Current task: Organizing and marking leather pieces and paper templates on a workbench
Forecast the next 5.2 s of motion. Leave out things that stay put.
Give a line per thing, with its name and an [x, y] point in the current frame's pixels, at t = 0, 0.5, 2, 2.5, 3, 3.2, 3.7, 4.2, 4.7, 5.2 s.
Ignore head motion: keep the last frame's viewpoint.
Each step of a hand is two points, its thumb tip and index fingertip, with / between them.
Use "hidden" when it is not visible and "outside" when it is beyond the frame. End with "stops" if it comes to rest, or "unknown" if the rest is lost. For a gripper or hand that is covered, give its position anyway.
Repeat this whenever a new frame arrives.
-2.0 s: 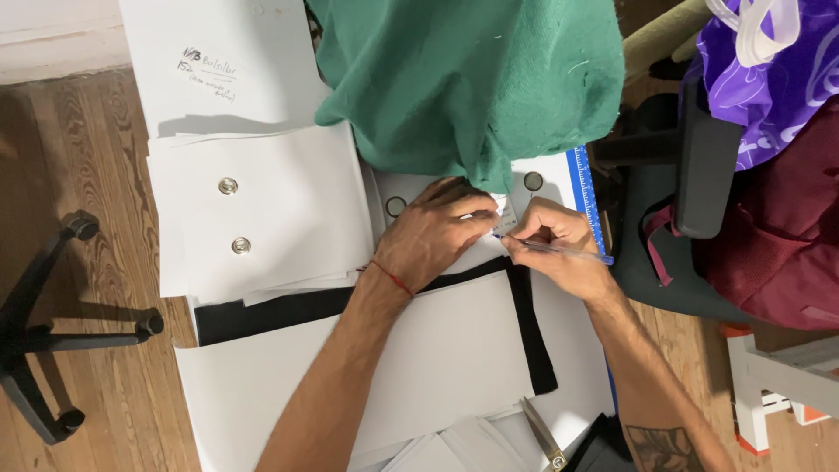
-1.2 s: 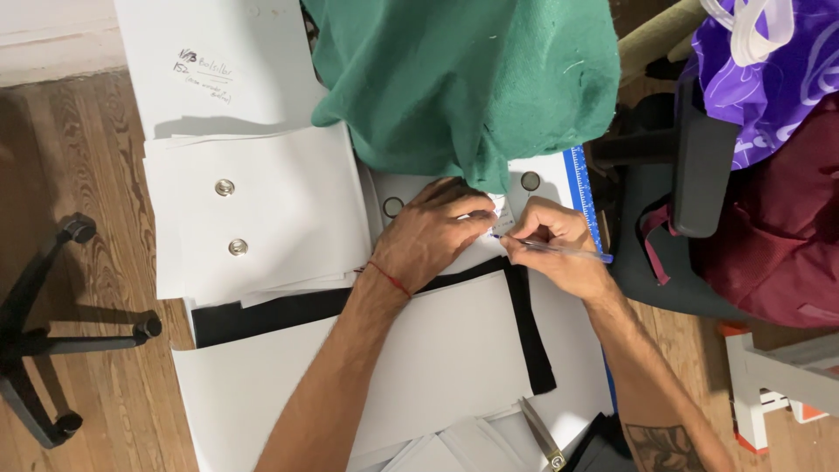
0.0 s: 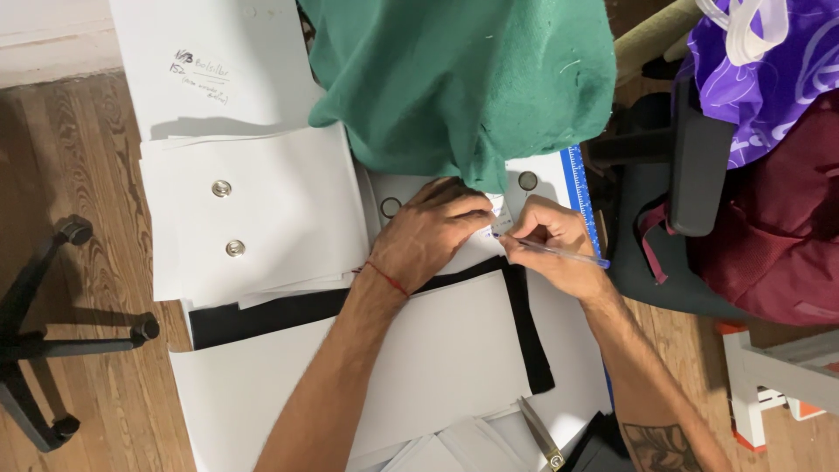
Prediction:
clear ballpoint pen with blue ends: [552, 249] [592, 231] [550, 246] [552, 246] [553, 246] [553, 245] [587, 214] [514, 257] [527, 244] outside
small white paper label: [496, 220] [496, 220] [496, 220] [496, 220] [496, 220] [496, 220] [496, 220] [496, 220] [473, 216] outside
left hand: [481, 219]/[487, 221] [481, 220]/[488, 220] [480, 226]/[484, 218] [481, 226]/[486, 219] [481, 224]/[485, 216] [480, 225]/[486, 216] [467, 221]/[490, 208] [454, 218]/[478, 200] [462, 228]/[451, 192] outside
right hand: [501, 242]/[519, 238] [547, 215]/[558, 210] [507, 234]/[523, 234] [511, 233]/[526, 234] [510, 232]/[527, 234] [511, 234]/[527, 234] [543, 234]/[565, 214] [528, 264]/[546, 249] [515, 256]/[532, 254] outside

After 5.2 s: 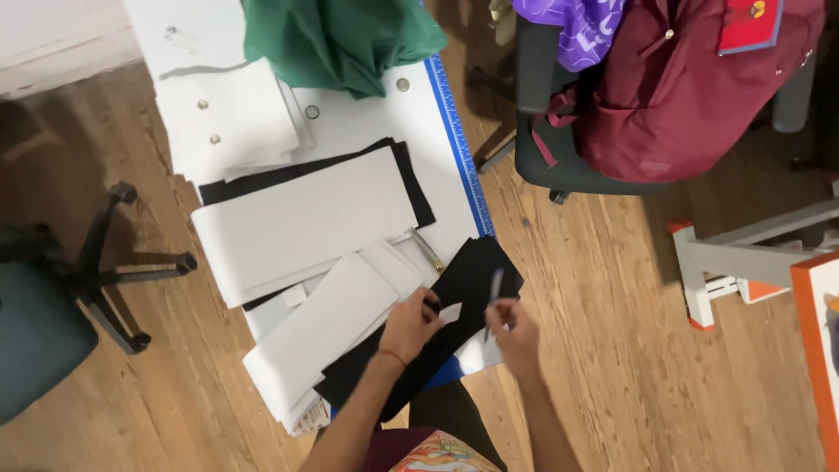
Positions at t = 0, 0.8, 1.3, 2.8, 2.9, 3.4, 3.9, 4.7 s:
clear ballpoint pen with blue ends: [493, 300] [449, 320] stops
small white paper label: [450, 313] [432, 332] stops
stack of narrow white strips: [330, 328] [330, 328] [330, 328] [279, 383] [271, 398] [264, 411] [328, 316] [324, 320]
left hand: [441, 320]/[434, 298] outside/[277, 470] [271, 396]/[253, 356] [234, 377]/[270, 371] [246, 369]/[280, 364] [305, 380]/[315, 323] [335, 313]/[336, 264] [317, 329]/[331, 300]
right hand: [486, 307]/[493, 305] [478, 329]/[492, 323] [329, 441]/[340, 413] [269, 404]/[303, 373] [263, 414]/[308, 384] [255, 428]/[302, 389] [298, 358]/[337, 348] [365, 317]/[373, 330]

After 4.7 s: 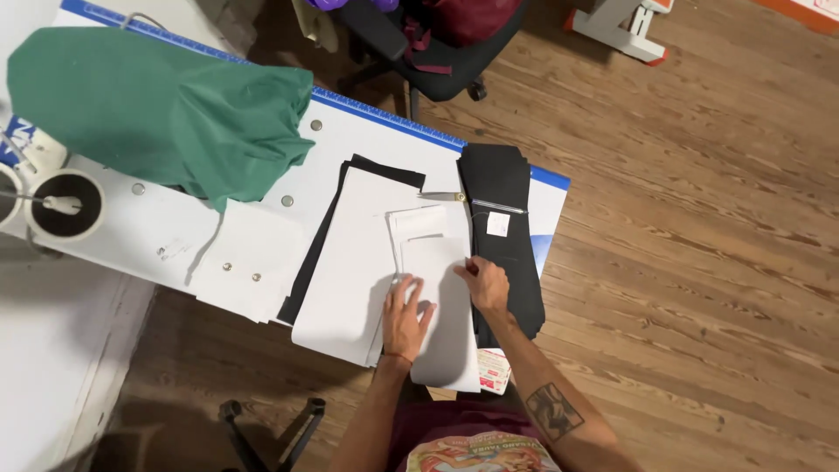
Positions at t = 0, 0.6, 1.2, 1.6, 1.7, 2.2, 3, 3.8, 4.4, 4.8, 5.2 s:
left hand: [435, 304]/[423, 279] [430, 319]/[426, 308] [421, 310]/[398, 284] [421, 317]/[427, 312] [422, 308]/[424, 302] [419, 319]/[411, 308] [422, 319]/[415, 307] [433, 317]/[420, 307] [428, 326]/[409, 302] [428, 316]/[431, 305] [424, 315]/[411, 298]
right hand: [453, 268]/[467, 271] [443, 273]/[462, 270] [460, 264]/[462, 269] [457, 269]/[471, 278] [457, 282]/[461, 288] [446, 268]/[465, 270] [452, 268]/[471, 275] [456, 270]/[473, 279] [444, 276]/[466, 268] [469, 263]/[473, 266] [460, 268]/[465, 270]

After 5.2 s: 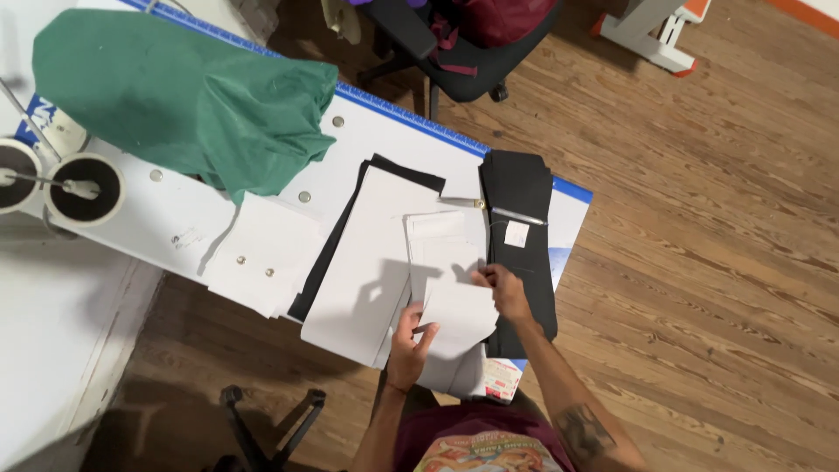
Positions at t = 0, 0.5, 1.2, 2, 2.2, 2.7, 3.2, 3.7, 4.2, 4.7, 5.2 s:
left hand: [435, 321]/[422, 303] [433, 316]/[430, 296] [435, 330]/[434, 321] [442, 352]/[438, 350] [441, 341]/[445, 327] [441, 344]/[425, 317] [438, 338]/[441, 317] [432, 347]/[405, 314] [444, 347]/[443, 335] [429, 337]/[405, 311] [436, 355]/[407, 333]
right hand: [472, 274]/[477, 276] [477, 275]/[481, 276] [467, 272]/[483, 282] [462, 272]/[481, 281] [479, 272]/[488, 281] [477, 272]/[476, 275] [476, 282]/[476, 290] [457, 273]/[474, 268] [476, 283]/[474, 289] [461, 274]/[474, 271] [483, 270]/[494, 284]

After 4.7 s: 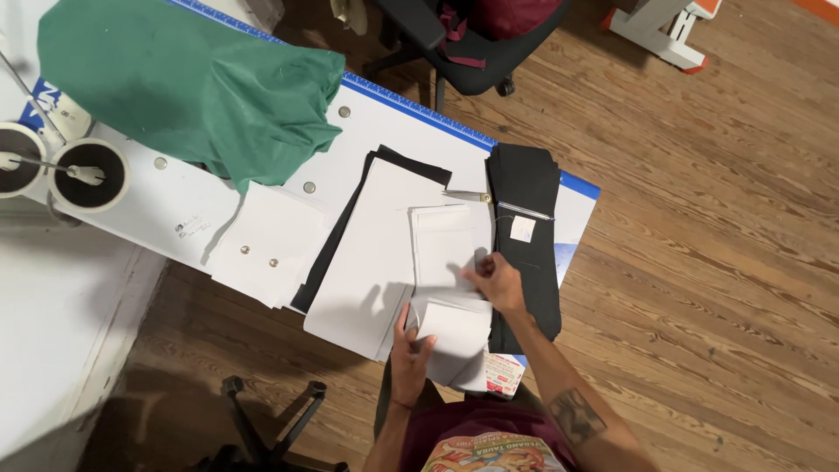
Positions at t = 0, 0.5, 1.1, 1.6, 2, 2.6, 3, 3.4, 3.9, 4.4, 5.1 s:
left hand: [432, 334]/[409, 307] [439, 352]/[410, 330] [431, 320]/[425, 307] [437, 356]/[435, 341] [453, 384]/[452, 386] [426, 343]/[423, 337] [433, 349]/[421, 333] [435, 329]/[433, 305] [436, 360]/[429, 339] [438, 330]/[413, 295] [453, 379]/[450, 367]
right hand: [465, 271]/[478, 269] [487, 268]/[498, 282] [501, 283]/[458, 305] [459, 282]/[481, 286] [484, 277]/[489, 275] [487, 292]/[469, 311] [467, 281]/[481, 290] [493, 294]/[472, 303] [464, 288]/[482, 293] [486, 290]/[475, 292] [465, 280]/[465, 255]

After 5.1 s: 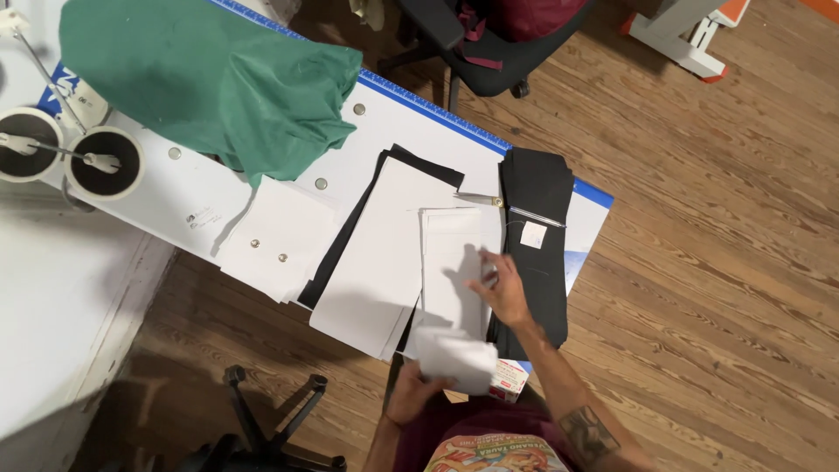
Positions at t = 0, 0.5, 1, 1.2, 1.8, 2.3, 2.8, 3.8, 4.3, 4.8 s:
left hand: [456, 382]/[453, 370] [456, 344]/[449, 318] [453, 343]/[456, 320] [455, 339]/[451, 323] [454, 330]/[442, 316] [451, 348]/[449, 347] [470, 385]/[479, 379] [455, 346]/[434, 333] [445, 328]/[456, 321] [455, 357]/[408, 315]
right hand: [472, 284]/[473, 259] [465, 279]/[472, 255] [474, 297]/[469, 291] [465, 295]/[469, 287] [494, 277]/[465, 287] [497, 276]/[472, 285] [475, 261]/[485, 258] [475, 267]/[487, 276] [489, 283]/[474, 296] [475, 268]/[492, 280]

